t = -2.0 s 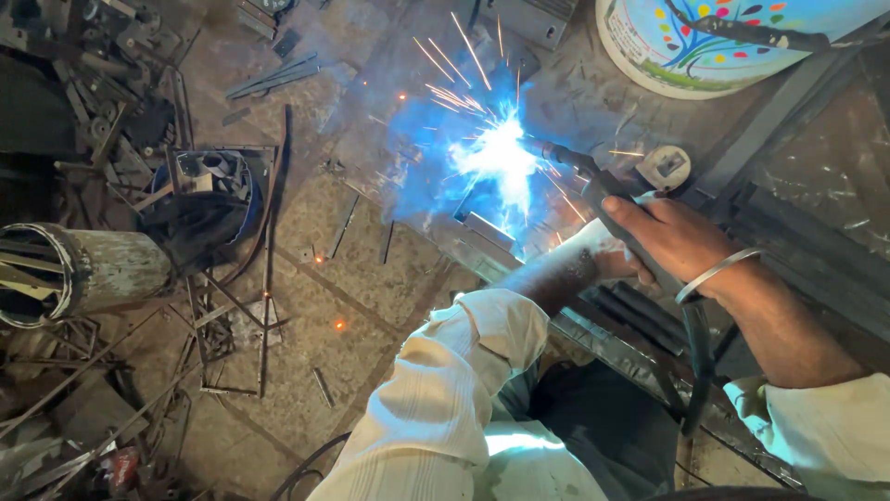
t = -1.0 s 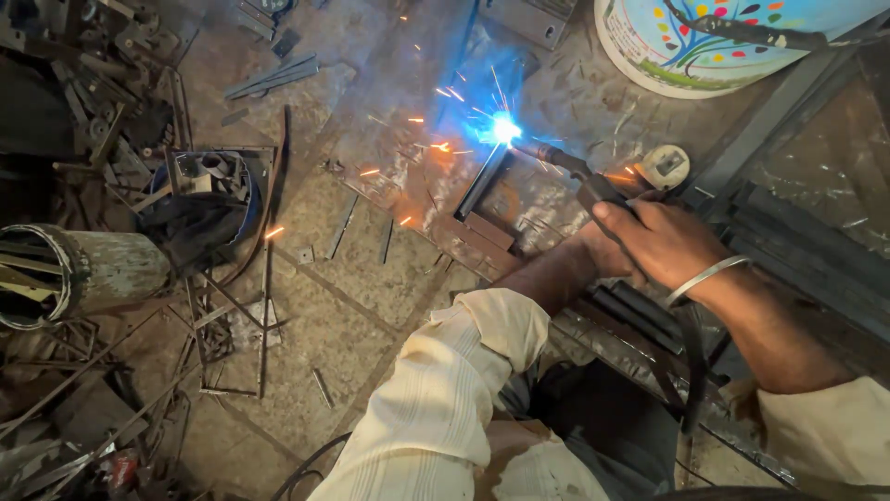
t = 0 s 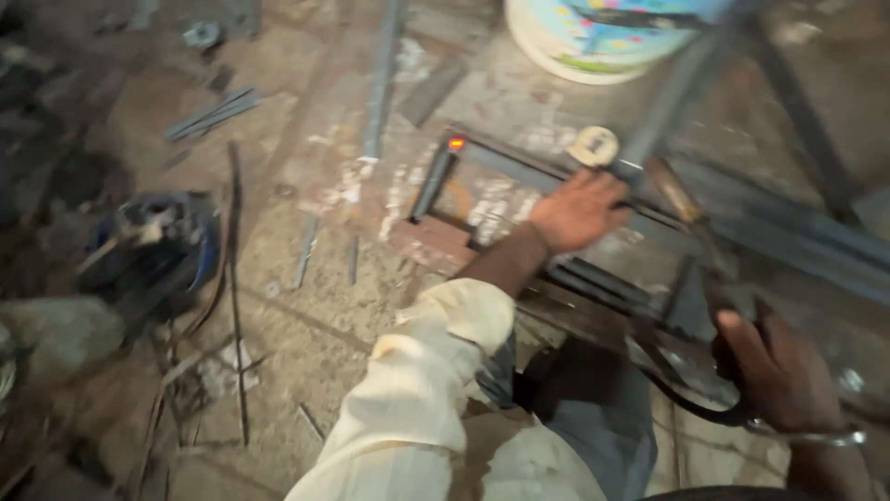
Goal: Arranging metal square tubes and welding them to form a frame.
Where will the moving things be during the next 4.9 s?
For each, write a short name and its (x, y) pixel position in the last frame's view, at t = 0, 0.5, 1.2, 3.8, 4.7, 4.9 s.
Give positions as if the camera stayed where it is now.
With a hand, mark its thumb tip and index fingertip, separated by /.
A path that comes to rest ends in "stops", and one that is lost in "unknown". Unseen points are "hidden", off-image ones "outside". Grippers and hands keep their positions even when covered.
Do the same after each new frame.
black welding torch: (726, 299) outside outside hidden (823, 482) (823, 482)
steel flat bar bracket with rod end: (540, 177) (540, 177) (540, 177) (799, 153) outside outside
left hand: (605, 225)/(622, 213) (650, 207)/(653, 190) (617, 200)/(625, 183) (869, 180)/outside (866, 195)/(885, 214) (829, 198)/(851, 215)
right hand: (724, 318)/(732, 334) outside outside (686, 418)/(699, 420) (683, 433)/(690, 434) (649, 441)/(654, 446)

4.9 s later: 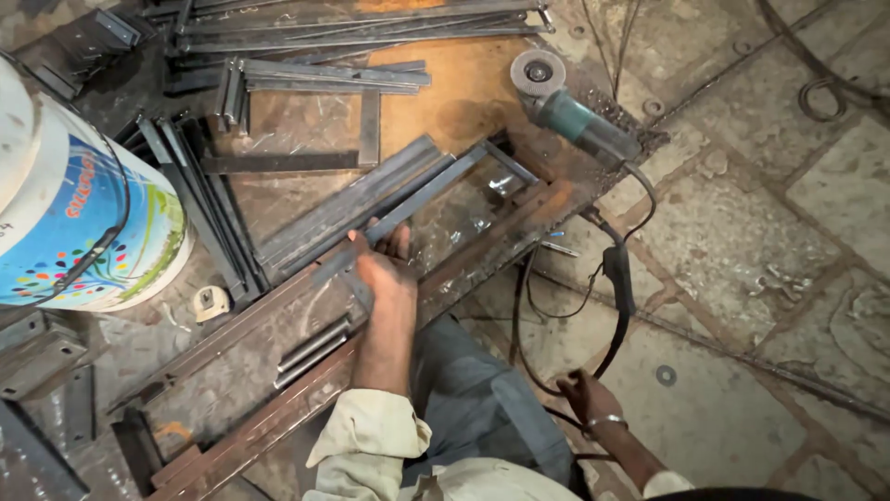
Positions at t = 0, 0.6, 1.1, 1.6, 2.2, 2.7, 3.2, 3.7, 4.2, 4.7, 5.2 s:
steel flat bar bracket with rod end: (417, 203) (426, 209) (438, 196) (439, 190) (443, 176) (435, 178) (421, 180) (417, 176) (423, 181) (419, 177) (448, 159)
left hand: (350, 234)/(373, 221) (375, 228)/(399, 217) (431, 212)/(420, 211) (403, 218)/(399, 212) (419, 206)/(398, 193) (411, 205)/(400, 193) (418, 201)/(396, 186) (409, 196)/(387, 179) (401, 201)/(393, 184) (409, 199)/(385, 179) (431, 194)/(405, 174)
right hand: (560, 382)/(573, 376) (567, 412)/(578, 420) (568, 395)/(578, 412) (571, 392)/(581, 405) (572, 391)/(583, 404) (570, 384)/(580, 397) (565, 295)/(574, 289) (527, 150)/(551, 130) (529, 151)/(555, 131) (524, 148)/(555, 135) (541, 133)/(560, 118)

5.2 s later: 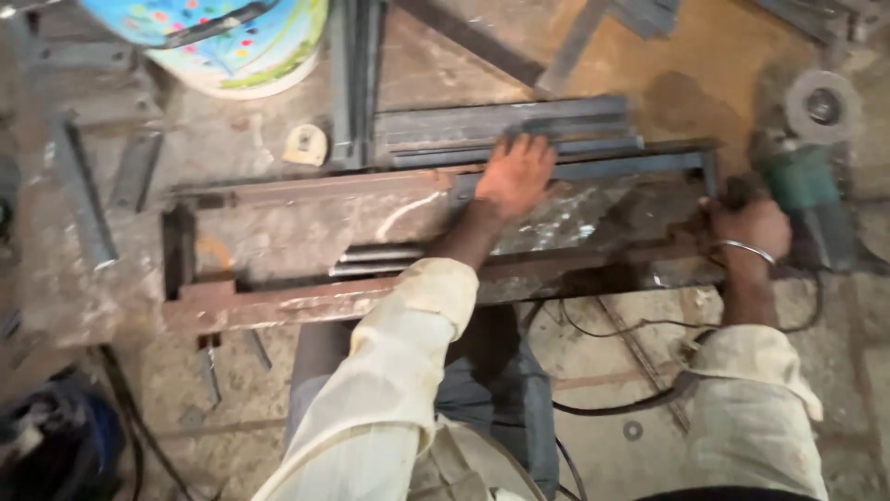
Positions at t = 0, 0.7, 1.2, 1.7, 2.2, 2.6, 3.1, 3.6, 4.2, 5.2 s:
black welding torch: (681, 347) (681, 347) (681, 347) (681, 347) (681, 347) (711, 346) (725, 423) (770, 261) (748, 240) (746, 234)
steel flat bar bracket with rod end: (591, 168) (533, 181) (558, 178) (567, 177) stops
left hand: (543, 188)/(530, 149) (513, 186)/(507, 165) (548, 188)/(538, 162) (557, 193)/(543, 160) (540, 182)/(538, 160) (557, 194)/(537, 163) (553, 190)/(534, 158) (550, 182)/(539, 167) (543, 174)/(537, 170) (559, 196)/(540, 162)
right hand: (695, 199)/(723, 194) (622, 168)/(611, 143) (644, 171)/(640, 151) (654, 165)/(649, 151) (719, 260)/(770, 240) (694, 345)/(742, 346) (736, 429)/(703, 409) (774, 281)/(761, 307) (750, 246)/(743, 278) (742, 241)/(730, 269)

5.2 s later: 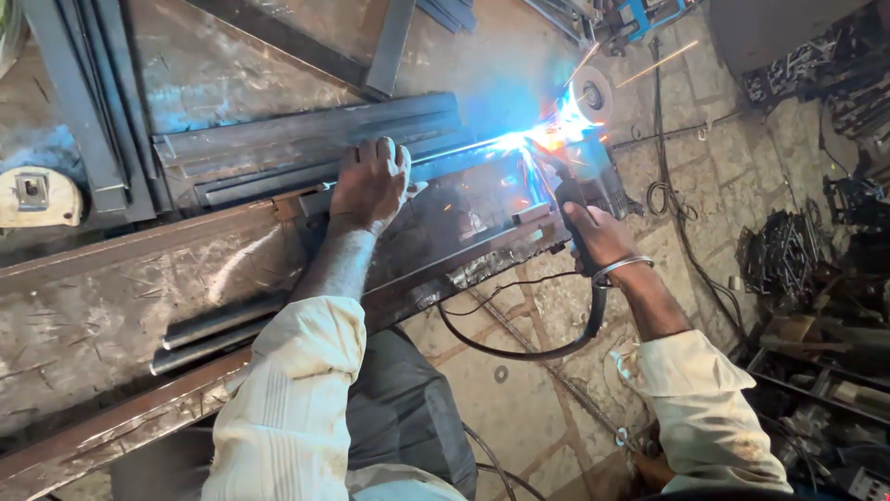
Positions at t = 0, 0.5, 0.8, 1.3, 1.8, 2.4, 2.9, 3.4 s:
left hand: (416, 187)/(391, 155) (405, 175)/(387, 160) (399, 168)/(387, 153) (414, 183)/(391, 149) stops

